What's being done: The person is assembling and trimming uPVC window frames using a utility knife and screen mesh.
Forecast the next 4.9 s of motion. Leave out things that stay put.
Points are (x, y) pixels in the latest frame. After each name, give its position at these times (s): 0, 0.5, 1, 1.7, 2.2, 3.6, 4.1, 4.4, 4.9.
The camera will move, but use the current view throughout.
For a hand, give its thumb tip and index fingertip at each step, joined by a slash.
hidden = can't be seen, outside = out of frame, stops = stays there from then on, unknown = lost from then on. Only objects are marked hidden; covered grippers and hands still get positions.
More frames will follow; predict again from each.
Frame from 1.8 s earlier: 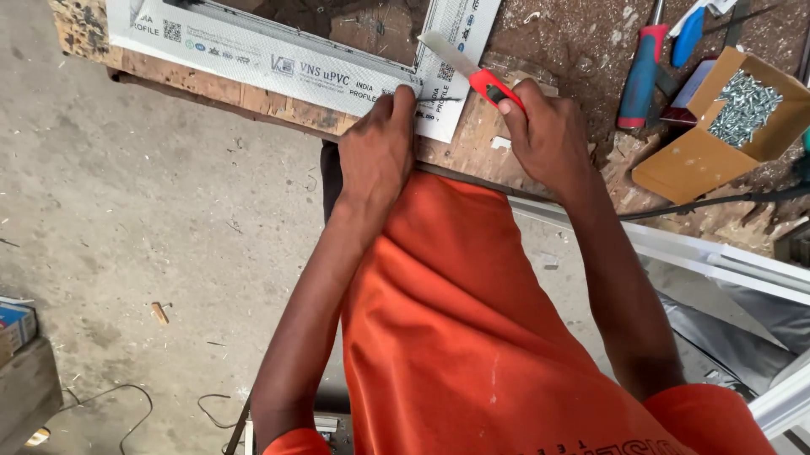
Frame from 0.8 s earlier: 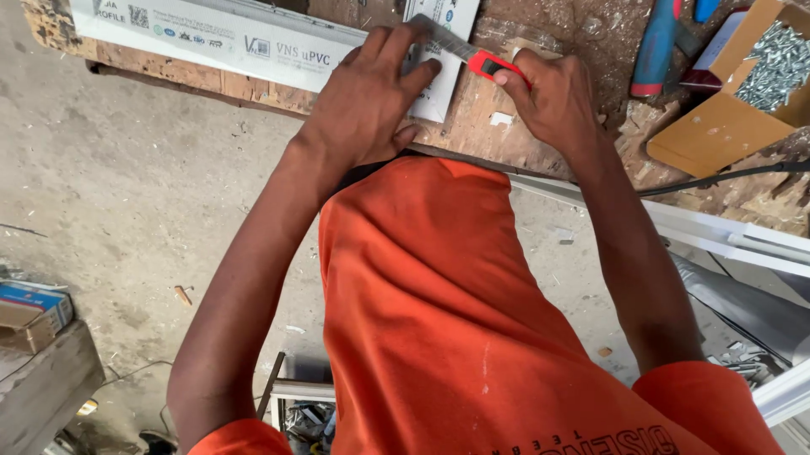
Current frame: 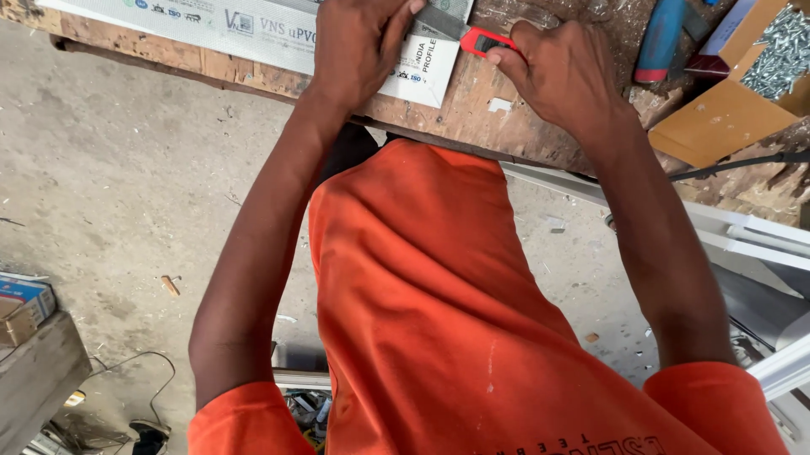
red utility knife: (481, 42) (476, 40) (471, 32) (466, 52) (449, 36) (426, 34) (415, 105) (469, 108) (465, 111)
left hand: (415, 3)/(411, 5) outside/(393, 17) outside/(387, 4) outside outside outside outside outside (189, 174)/(177, 160)
right hand: (491, 56)/(531, 64) (485, 54)/(518, 63) (477, 52)/(510, 62) (469, 62)/(499, 65) (459, 60)/(492, 62) (431, 56)/(459, 66) (418, 104)/(448, 117) (474, 122)/(487, 146) (481, 103)/(462, 108)

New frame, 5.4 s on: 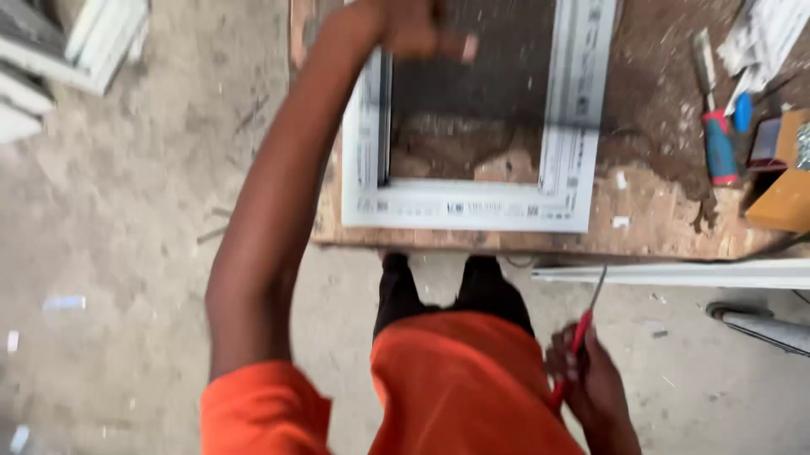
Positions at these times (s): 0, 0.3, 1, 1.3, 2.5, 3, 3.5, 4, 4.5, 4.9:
red utility knife: (581, 335) (506, 372) (429, 356) (373, 288) (481, 143) (485, 161) (342, 177) (329, 158) (324, 146) (325, 150)
white uPVC window frame: (464, 206) (464, 206) (464, 206) (464, 206) (432, 181) (430, 182) (438, 184) (452, 187) (459, 191) (449, 187)
dark screen mesh sheet: (475, 70) (429, 122) (399, 151) (410, 137) (386, 97) (396, 104) (389, 132) (375, 127) (378, 127) (366, 119)
left hand: (453, 58)/(428, 35) (382, 202)/(385, 189) (330, 206)/(341, 191) (331, 201)/(341, 187) (313, 201)/(324, 184) (321, 203)/(327, 183) (317, 191)/(330, 174) (324, 187)/(333, 167) (330, 188)/(337, 170) (319, 174)/(331, 159)
right hand: (585, 318)/(563, 334) (504, 377)/(493, 364) (424, 377)/(429, 349) (363, 315)/(373, 285) (491, 172)/(498, 145) (489, 181)/(498, 156) (347, 214)/(349, 171) (332, 194)/(334, 155) (326, 184)/(332, 147) (325, 177)/(332, 145)

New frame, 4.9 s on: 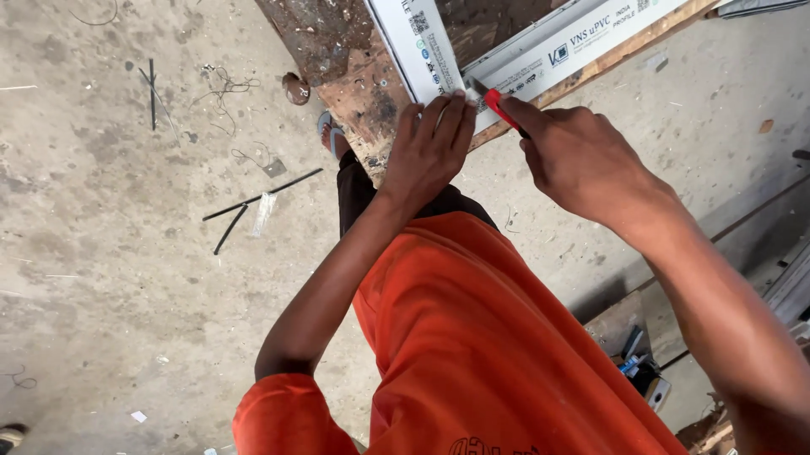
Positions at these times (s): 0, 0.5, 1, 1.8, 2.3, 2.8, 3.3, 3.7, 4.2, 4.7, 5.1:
red utility knife: (499, 105) (511, 108) (511, 105) (520, 108) (538, 138) (554, 165) (569, 189) (493, 117) (493, 124) (497, 121) (488, 101)
white uPVC window frame: (570, 49) (571, 51) (566, 47) (571, 59) (545, 91) (527, 139) (559, 75) (531, 60) (541, 47) (548, 45) (546, 42)
dark screen mesh sheet: (494, 23) (502, 27) (490, 25) (494, 33) (518, 92) (517, 79) (516, 67) (463, 30) outside outside outside
left hand: (458, 129)/(466, 102) (447, 111)/(465, 80) (453, 103)/(461, 80) (460, 91)/(466, 81) (461, 90)/(465, 90) (472, 154)/(474, 139) (456, 142)/(462, 131) (430, 102)/(438, 87) (437, 92)/(440, 88) (438, 93)/(445, 90) (442, 86)/(445, 87)
right hand: (526, 141)/(502, 93) (537, 145)/(514, 94) (543, 142)/(513, 89) (558, 143)/(533, 98) (588, 273)/(568, 259) (521, 403)/(518, 376) (576, 229)/(583, 181) (511, 156)/(502, 110) (520, 166)/(509, 124) (524, 162)/(515, 127) (544, 153)/(511, 111)

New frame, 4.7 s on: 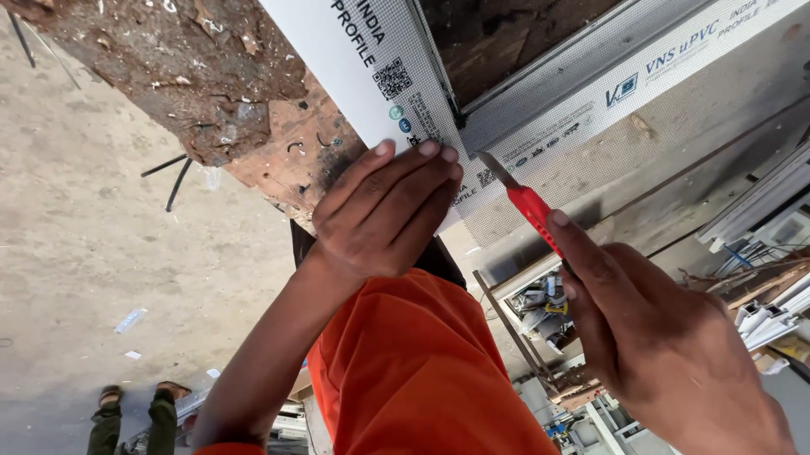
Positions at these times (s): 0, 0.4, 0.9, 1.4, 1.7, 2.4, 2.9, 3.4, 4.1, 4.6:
red utility knife: (534, 212) (526, 188) (533, 209) (580, 321) (595, 356) (551, 152) (532, 160) (515, 197) (489, 133) (495, 142)
white uPVC window frame: (630, 83) (649, 112) (601, 310) (635, 374) (603, 281) (661, 236) (702, 303) (757, 335) (808, 353) (808, 353)
dark screen mesh sheet: (513, 38) (498, 62) hidden hidden hidden (598, 66) (617, 109) (635, 79) stops
left hand: (447, 173)/(458, 171) (455, 163)/(458, 168) (470, 187)/(474, 195) (539, 230)/(533, 225) (490, 203)/(480, 188) (474, 222)/(484, 216) (430, 220)/(442, 211) (466, 231)/(461, 223) (440, 155)/(435, 159) (440, 150)/(435, 154)
right hand: (570, 288)/(562, 229) (604, 284)/(560, 206) (613, 287)/(577, 213) (525, 371)/(530, 350) (579, 378)/(591, 350) (562, 181)/(560, 162) (542, 186)/(528, 152) (553, 194)/(526, 175) (517, 126)/(504, 110) (518, 144)/(509, 119)

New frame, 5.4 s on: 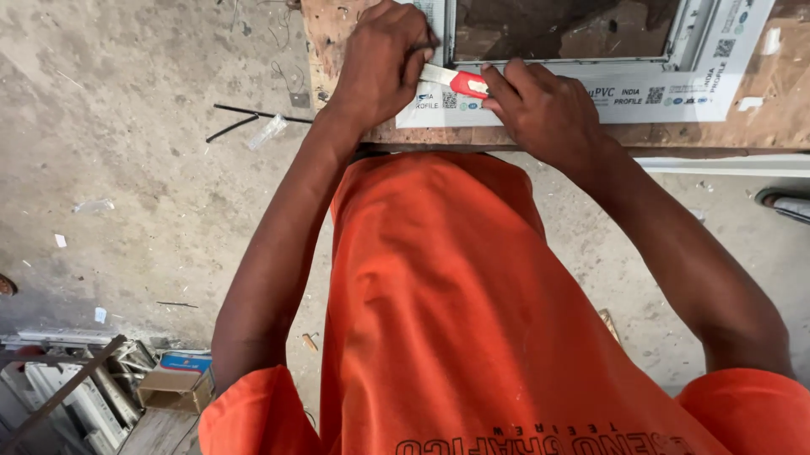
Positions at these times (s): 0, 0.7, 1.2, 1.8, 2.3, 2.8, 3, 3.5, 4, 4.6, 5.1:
red utility knife: (468, 85) (471, 79) (455, 82) (440, 165) (636, 218) outside outside stops
white uPVC window frame: (589, 96) (589, 96) (589, 96) (589, 96) (589, 96) (589, 96) (638, 58) (643, 52) (623, 64) (617, 58) (614, 49)
dark screen mesh sheet: (563, 28) (563, 28) (563, 28) (563, 28) (563, 28) outside outside outside outside outside outside
left hand: (422, 47)/(417, 42) (433, 42)/(431, 37) (415, 43)/(420, 33) (415, 56)/(412, 48) (258, 128)/(257, 128) (489, 82)/(502, 17) (463, 93)/(479, 78) (490, 108)/(489, 53) (490, 111)/(474, 54) (482, 102)/(484, 38) (493, 97)/(495, 42)
right hand: (481, 102)/(484, 63) (478, 99)/(482, 62) (472, 122)/(477, 86) (455, 183)/(459, 151) (626, 226)/(641, 208) unknown

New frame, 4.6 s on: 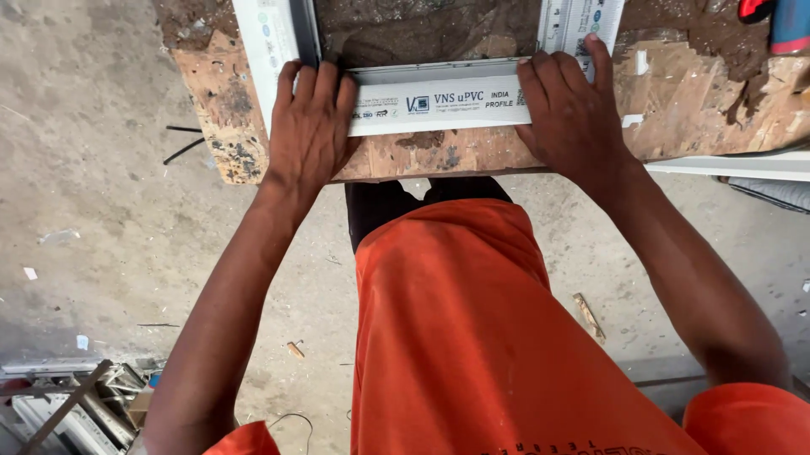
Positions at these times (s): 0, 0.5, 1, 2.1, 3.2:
white uPVC window frame: (432, 104) (434, 102) (429, 99) (436, 99) (428, 82)
dark screen mesh sheet: (430, 30) (434, 29) (426, 23) outside outside
left hand: (359, 136)/(343, 77) (367, 131)/(354, 80) (410, 131)/(392, 67) (420, 130)/(402, 71) (426, 114)/(410, 43)
right hand: (524, 119)/(535, 68) (500, 117)/(528, 66) (486, 124)/(493, 50) (457, 126)/(469, 74) (471, 82)/(473, 56)

